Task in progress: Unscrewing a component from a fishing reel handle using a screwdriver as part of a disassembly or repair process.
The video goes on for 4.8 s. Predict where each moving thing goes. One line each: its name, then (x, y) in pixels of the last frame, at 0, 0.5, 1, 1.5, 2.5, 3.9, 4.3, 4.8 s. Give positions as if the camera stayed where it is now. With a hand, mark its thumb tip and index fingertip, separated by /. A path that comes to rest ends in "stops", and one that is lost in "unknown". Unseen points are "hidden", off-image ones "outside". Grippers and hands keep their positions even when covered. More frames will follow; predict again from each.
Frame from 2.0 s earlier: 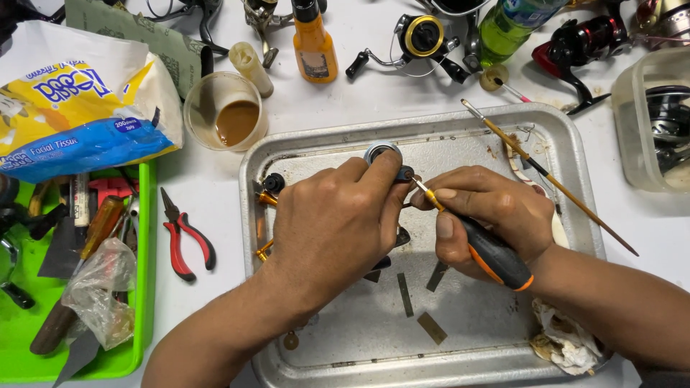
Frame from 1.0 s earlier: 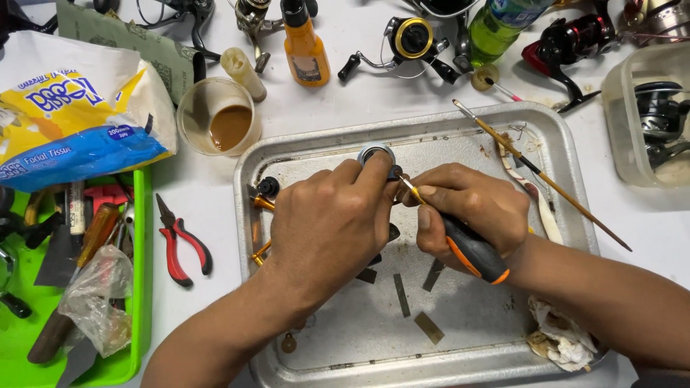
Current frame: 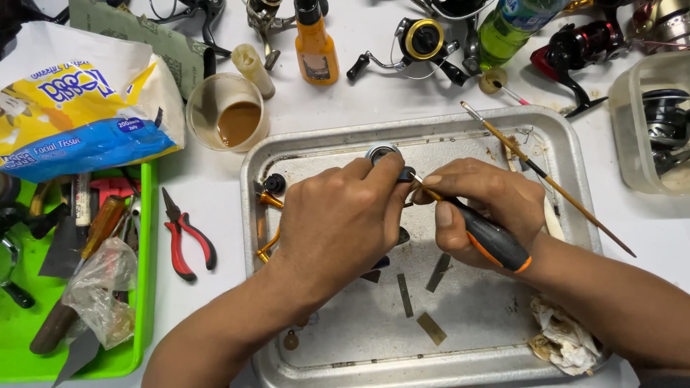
black and orange screwdriver: (479, 226) (475, 230) (474, 230) (472, 232) (513, 206) (513, 194) (513, 195) (500, 231)
dark blue fishing reel body: (388, 222) (391, 223) (392, 222) (392, 222) (385, 227) (378, 253) stops
left hand: (406, 187)/(388, 175) (401, 184)/(389, 181) (404, 184)/(390, 178) (403, 186)/(387, 180) (407, 194)/(389, 184) (415, 224)/(393, 214) (416, 221)/(397, 210) (413, 213)/(392, 206)
right hand: (440, 199)/(434, 181) (443, 199)/(432, 189) (442, 205)/(432, 192) (439, 208)/(429, 190) (472, 190)/(453, 183) (467, 197)/(459, 212) (470, 194)/(453, 205) (459, 209)/(446, 208)

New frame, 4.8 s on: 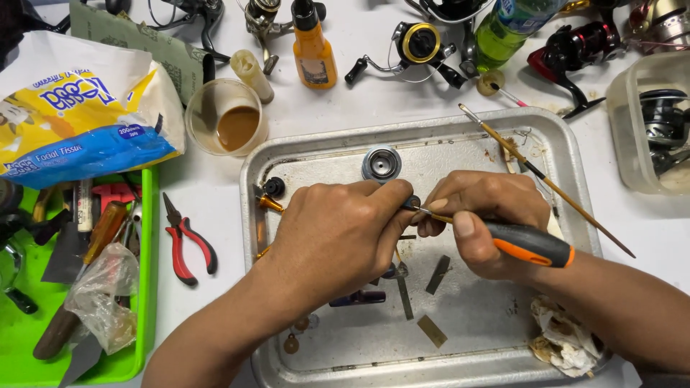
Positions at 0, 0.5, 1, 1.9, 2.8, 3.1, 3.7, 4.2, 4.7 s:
black and orange screwdriver: (499, 235) (520, 226) (514, 218) (502, 232) (544, 227) (515, 240) (503, 244) (500, 261) (533, 219)
dark blue fishing reel body: (383, 255) (385, 252) (382, 253) (375, 263) (372, 261) (371, 264) (370, 264) (375, 266) (381, 265)
left hand: (412, 217)/(392, 210) (413, 213)/(394, 204) (411, 217)/(398, 206) (410, 233)/(383, 227) (410, 236)/(377, 226) (408, 236)/(378, 232) (410, 239)/(380, 232) (395, 239)/(382, 237) (423, 235)/(410, 222)
right hand: (458, 213)/(445, 212) (481, 204)/(462, 199) (467, 202)/(450, 203) (446, 224)/(443, 229) (485, 216)/(475, 222) (462, 230)/(446, 236) (449, 233)/(438, 236) (440, 235)/(445, 245) (490, 219)/(466, 219)

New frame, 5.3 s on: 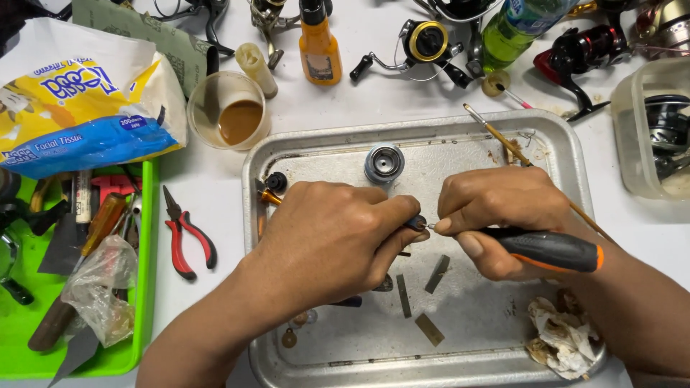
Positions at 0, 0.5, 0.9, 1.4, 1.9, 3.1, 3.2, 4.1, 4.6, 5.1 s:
black and orange screwdriver: (520, 242) (525, 231) (524, 227) (504, 239) (529, 225) (594, 173) (582, 180) (618, 343) (667, 302) (634, 210)
dark blue fishing reel body: (377, 262) (382, 267) (379, 259) (376, 252) (386, 262) (343, 193) (328, 205) (314, 288) (377, 310) (397, 285)
left hand: (414, 232)/(391, 224) (418, 238)/(408, 229) (418, 227)/(399, 215) (409, 222)/(386, 217) (422, 233)/(408, 223) (351, 142)/(364, 132) (324, 151)/(342, 137) (312, 240)/(330, 234) (385, 287)/(405, 246) (439, 235)/(440, 210)
right hand: (459, 229)/(447, 232) (469, 242)/(447, 237) (471, 229)/(450, 222) (443, 229)/(438, 226) (472, 241)/(451, 235) (556, 162)/(530, 149) (531, 174)/(527, 171) (583, 350)/(583, 342) (625, 308)/(602, 262) (570, 227)/(544, 185)

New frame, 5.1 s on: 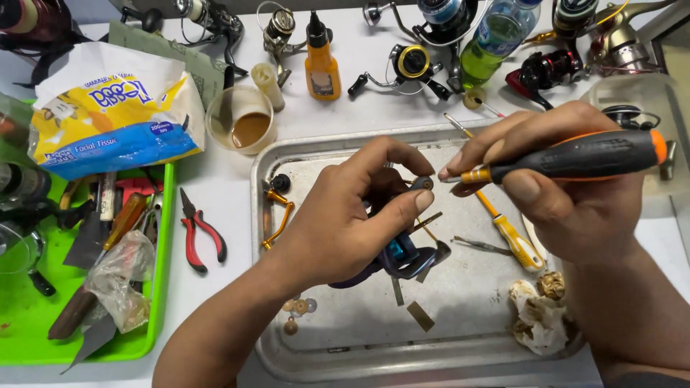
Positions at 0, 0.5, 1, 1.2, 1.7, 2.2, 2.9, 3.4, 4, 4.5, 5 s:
black and orange screwdriver: (561, 163) (527, 170) (521, 170) (515, 189) (485, 206) (481, 191) (439, 237) (476, 222) (459, 243) (462, 243) (452, 247)
dark blue fishing reel body: (392, 242) (392, 235) (387, 234) (388, 232) (374, 212) (373, 205) (370, 203) (372, 232) (365, 227) (370, 224) (370, 229)
left hand: (424, 198)/(425, 181) (423, 208)/(421, 189) (418, 210)/(418, 193) (413, 210)/(414, 196) (402, 203)/(400, 188) (396, 197)/(393, 186) (387, 183)/(380, 171) (394, 200)/(392, 182) (391, 198)/(379, 186) (405, 206)/(386, 189) (403, 206)/(388, 192)
right hand: (518, 177)/(500, 153) (488, 188)/(468, 166) (479, 187)/(467, 168) (466, 201)/(462, 180) (434, 216)/(434, 193) (434, 206)/(431, 180) (406, 206)/(409, 187) (435, 223)/(434, 194) (431, 207)/(422, 210) (426, 224)/(421, 215) (424, 240)/(417, 219)

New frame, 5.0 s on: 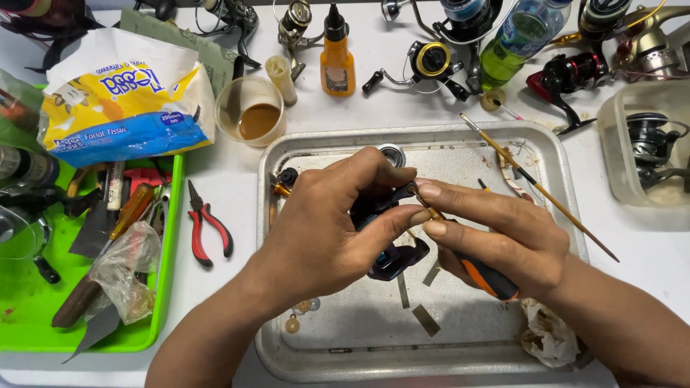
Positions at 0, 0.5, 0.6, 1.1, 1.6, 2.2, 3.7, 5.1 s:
dark blue fishing reel body: (385, 232) (384, 234) (384, 234) (385, 235) (380, 229) (382, 233) (376, 234) (371, 228)
left hand: (421, 210)/(404, 194) (419, 213)/(403, 192) (418, 212)/(403, 193) (425, 215)/(406, 192) (417, 212)/(401, 194) (423, 217)/(405, 198) (418, 221)/(400, 201) (410, 223)/(393, 201)
right hand: (440, 245)/(434, 224) (434, 245)/(431, 227) (434, 244)/(432, 226) (442, 251)/(442, 230) (438, 247)/(432, 228) (439, 245)/(440, 229) (441, 255)/(439, 237) (439, 250)/(431, 238)

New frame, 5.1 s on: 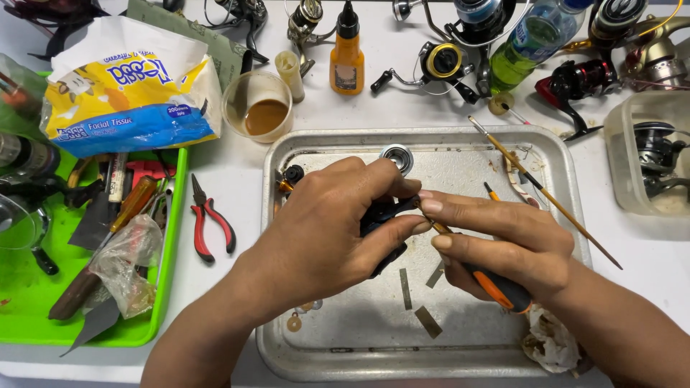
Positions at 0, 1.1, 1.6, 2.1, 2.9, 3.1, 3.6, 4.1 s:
black and orange screwdriver: (479, 265) (484, 264) (462, 256) (474, 258) (479, 258) (480, 258) (466, 266) (536, 210)
left hand: (420, 224)/(404, 201) (425, 225)/(406, 205) (418, 211)/(412, 191) (417, 210)/(412, 195) (407, 207)/(402, 202) (409, 209)/(401, 202) (414, 209)/(405, 202) (428, 225)/(427, 209)
right hand: (448, 252)/(441, 240) (444, 240)/(449, 234) (437, 239)/(433, 229) (441, 240)/(443, 232) (430, 240)/(432, 223) (430, 238)/(431, 222) (423, 243)/(433, 226) (499, 218)/(490, 194)

